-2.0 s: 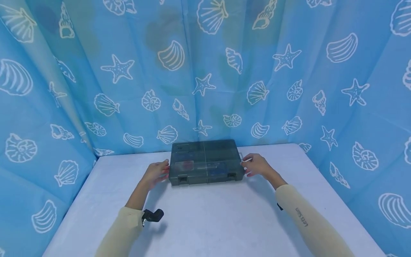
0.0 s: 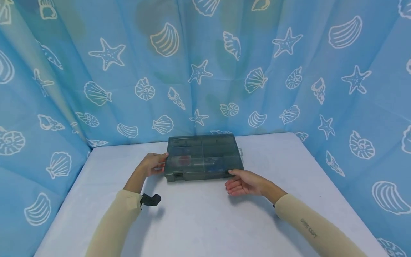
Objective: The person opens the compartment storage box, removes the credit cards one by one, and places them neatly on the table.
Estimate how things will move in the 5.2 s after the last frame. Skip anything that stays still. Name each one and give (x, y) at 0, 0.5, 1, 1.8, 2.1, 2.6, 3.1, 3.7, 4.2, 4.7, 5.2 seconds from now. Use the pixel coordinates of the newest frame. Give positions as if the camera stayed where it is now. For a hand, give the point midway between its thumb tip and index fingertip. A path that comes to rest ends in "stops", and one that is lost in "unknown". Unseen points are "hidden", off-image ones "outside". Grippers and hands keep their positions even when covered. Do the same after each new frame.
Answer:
right hand: (229, 177) (229, 173) (229, 172) (228, 176) (228, 173) (225, 177) (238, 161) (216, 145) (216, 146) (221, 150) (235, 143)

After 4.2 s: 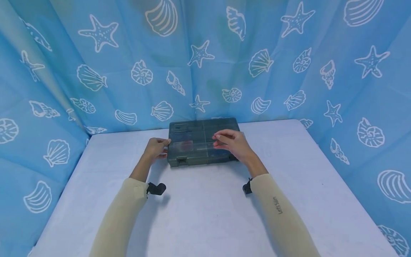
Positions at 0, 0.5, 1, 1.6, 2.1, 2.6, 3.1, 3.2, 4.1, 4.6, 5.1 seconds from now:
right hand: (218, 135) (223, 139) (237, 132) (242, 130) (238, 126) (205, 138) (187, 157) (186, 157) (186, 155) (186, 156) (186, 161)

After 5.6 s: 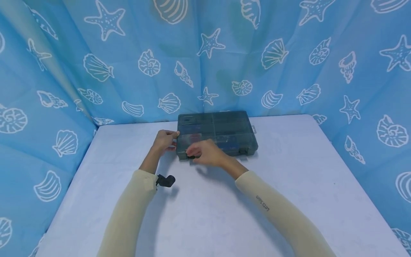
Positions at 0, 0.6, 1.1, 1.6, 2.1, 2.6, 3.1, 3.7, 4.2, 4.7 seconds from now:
translucent gray compartment storage box: (216, 136) (216, 136) (216, 136) (216, 135) (215, 136) (216, 136) (215, 137) (216, 144) stops
left hand: (182, 133) (182, 132) (182, 133) (182, 133) (181, 136) (182, 141) (181, 142) (178, 134) (176, 107) (179, 134)
right hand: (193, 156) (197, 156) (250, 118) (256, 131) (256, 138) (256, 139) (255, 139) (257, 131) (260, 102) (253, 129)

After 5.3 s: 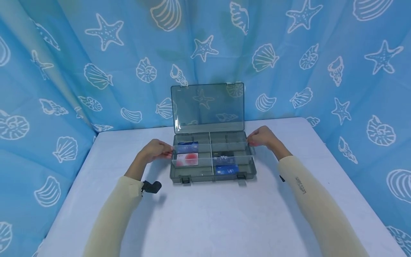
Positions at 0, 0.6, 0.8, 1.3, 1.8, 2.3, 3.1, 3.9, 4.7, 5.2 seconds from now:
black VIP card: (223, 158) (223, 158) (223, 158) (223, 158) (223, 158) (218, 167) (221, 164) (233, 147) (259, 135) (259, 135)
right hand: (249, 139) (249, 139) (243, 136) (230, 150) (235, 152) (233, 151) (236, 157) (244, 140) (272, 131) (271, 132)

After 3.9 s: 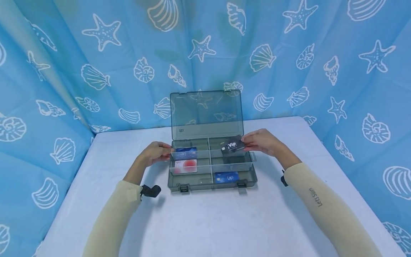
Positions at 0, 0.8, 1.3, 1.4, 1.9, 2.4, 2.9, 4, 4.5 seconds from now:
black VIP card: (232, 146) (257, 134) (257, 134) (256, 135) (257, 138) (258, 142) stops
right hand: (243, 139) (270, 130) (269, 131) (268, 132) (269, 135) unknown

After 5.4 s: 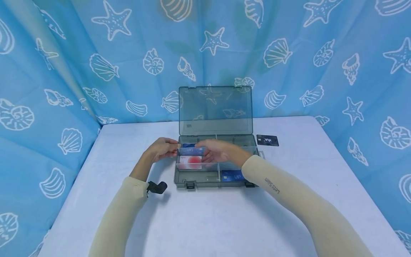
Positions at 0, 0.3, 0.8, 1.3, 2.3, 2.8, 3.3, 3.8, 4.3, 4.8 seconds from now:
red and white card: (191, 162) (191, 162) (190, 161) (189, 160) (220, 132) (273, 121) (294, 138) (290, 140) (289, 139) (283, 141)
right hand: (202, 148) (202, 148) (202, 157) (201, 158) (232, 126) (284, 117) (304, 133) (300, 135) (299, 134) (293, 136)

